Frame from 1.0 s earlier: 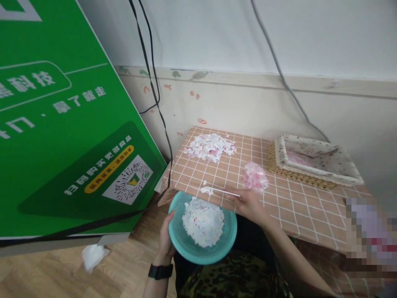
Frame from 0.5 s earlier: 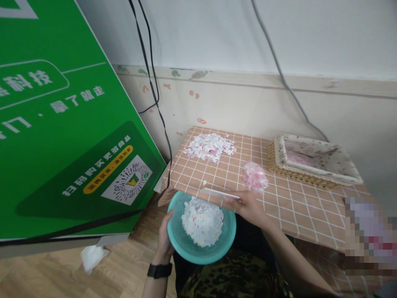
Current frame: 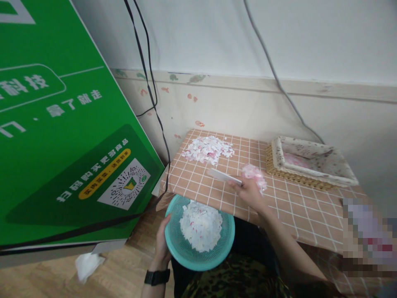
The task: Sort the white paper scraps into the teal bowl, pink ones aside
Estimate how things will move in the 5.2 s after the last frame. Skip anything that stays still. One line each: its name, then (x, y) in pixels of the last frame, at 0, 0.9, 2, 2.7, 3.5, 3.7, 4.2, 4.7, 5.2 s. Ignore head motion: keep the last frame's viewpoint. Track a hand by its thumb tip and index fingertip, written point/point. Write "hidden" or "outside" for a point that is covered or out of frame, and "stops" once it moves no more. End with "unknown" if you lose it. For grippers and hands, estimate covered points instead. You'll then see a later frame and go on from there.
flat white rectangular scraper: (225, 177) (226, 164) (223, 160) (226, 159) (228, 158) (230, 161) (230, 159) (229, 157) (230, 163)
right hand: (231, 182)/(228, 185) (233, 165)/(233, 167) (230, 161)/(230, 163) (232, 159)/(233, 161) (233, 160)/(237, 163) (235, 161)/(238, 162) (234, 159)/(235, 160) (234, 159)/(236, 160) (236, 164)/(239, 165)

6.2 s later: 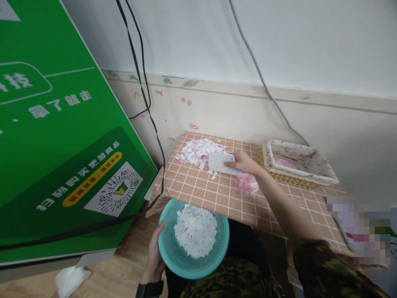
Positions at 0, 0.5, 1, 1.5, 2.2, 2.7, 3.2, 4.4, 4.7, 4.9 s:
flat white rectangular scraper: (223, 163) (225, 164) (224, 162) (225, 167) (225, 172) (231, 177) (228, 183) (214, 214) (227, 171) (225, 168)
right hand: (226, 164)/(229, 166) (229, 164)/(232, 166) (230, 164)/(233, 166) (231, 168)/(235, 171) (232, 172)/(236, 176) (235, 183)/(235, 187) (233, 189)/(232, 197) (225, 216)/(214, 211) (232, 179)/(231, 181) (230, 173)/(229, 175)

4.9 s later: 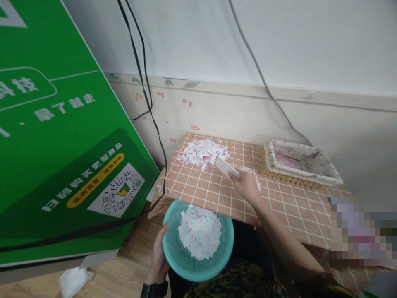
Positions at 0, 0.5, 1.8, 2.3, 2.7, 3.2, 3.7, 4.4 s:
flat white rectangular scraper: (227, 169) (222, 169) (219, 163) (222, 166) (218, 168) (217, 167) (216, 168) (219, 170)
right hand: (232, 173)/(231, 176) (226, 174)/(225, 176) (223, 165)/(227, 171) (228, 168)/(232, 174) (224, 170)/(227, 173) (224, 169)/(226, 172) (224, 168)/(224, 170) (226, 171)/(227, 173)

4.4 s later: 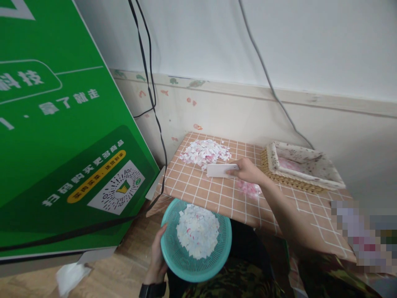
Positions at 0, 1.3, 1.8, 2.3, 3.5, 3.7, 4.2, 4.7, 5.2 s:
flat white rectangular scraper: (222, 171) (219, 168) (224, 167) (223, 165) (221, 162) (221, 167) (228, 172) (220, 173) (223, 173)
right hand: (229, 171)/(230, 173) (226, 171)/(228, 175) (231, 168)/(235, 174) (229, 167)/(232, 171) (229, 166)/(230, 168) (228, 170)/(228, 173) (231, 179)/(231, 184) (227, 176)/(227, 182) (228, 179)/(228, 183)

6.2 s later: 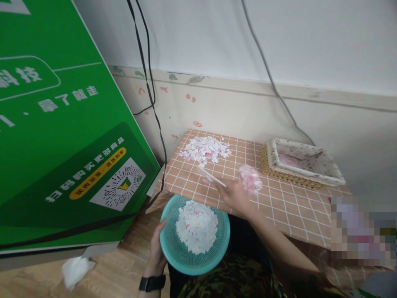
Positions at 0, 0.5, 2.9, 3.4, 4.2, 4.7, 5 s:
flat white rectangular scraper: (213, 177) (221, 183) (213, 160) (211, 161) (224, 165) (223, 167) (234, 160)
right hand: (219, 186)/(212, 182) (229, 196)/(222, 184) (219, 162)/(221, 165) (219, 163)/(221, 165) (231, 165)/(236, 170) (228, 168)/(235, 173) (238, 162)/(242, 166)

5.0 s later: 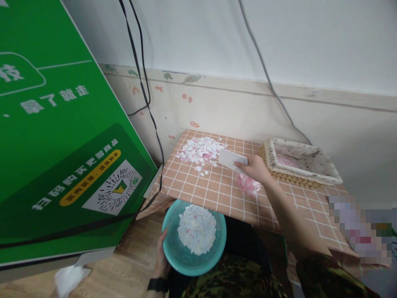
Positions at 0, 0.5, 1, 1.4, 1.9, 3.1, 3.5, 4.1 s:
teal plastic bowl: (194, 237) (194, 236) (194, 237) (195, 236) (193, 235) (188, 237) (186, 238) (185, 239)
flat white rectangular scraper: (233, 161) (228, 162) (222, 171) (217, 171) (206, 172) (206, 195) (195, 203) (206, 191)
left hand: (167, 230)/(172, 227) (167, 231)/(171, 228) (167, 231)/(172, 227) (167, 230)/(172, 227) (166, 230)/(171, 228) (158, 226)/(164, 222) stops
right hand: (236, 163)/(240, 167) (233, 164)/(237, 169) (227, 174)/(233, 180) (222, 174)/(223, 178) (211, 173)/(213, 177) (213, 197)/(210, 198) (204, 201)/(199, 205) (214, 192)/(211, 195)

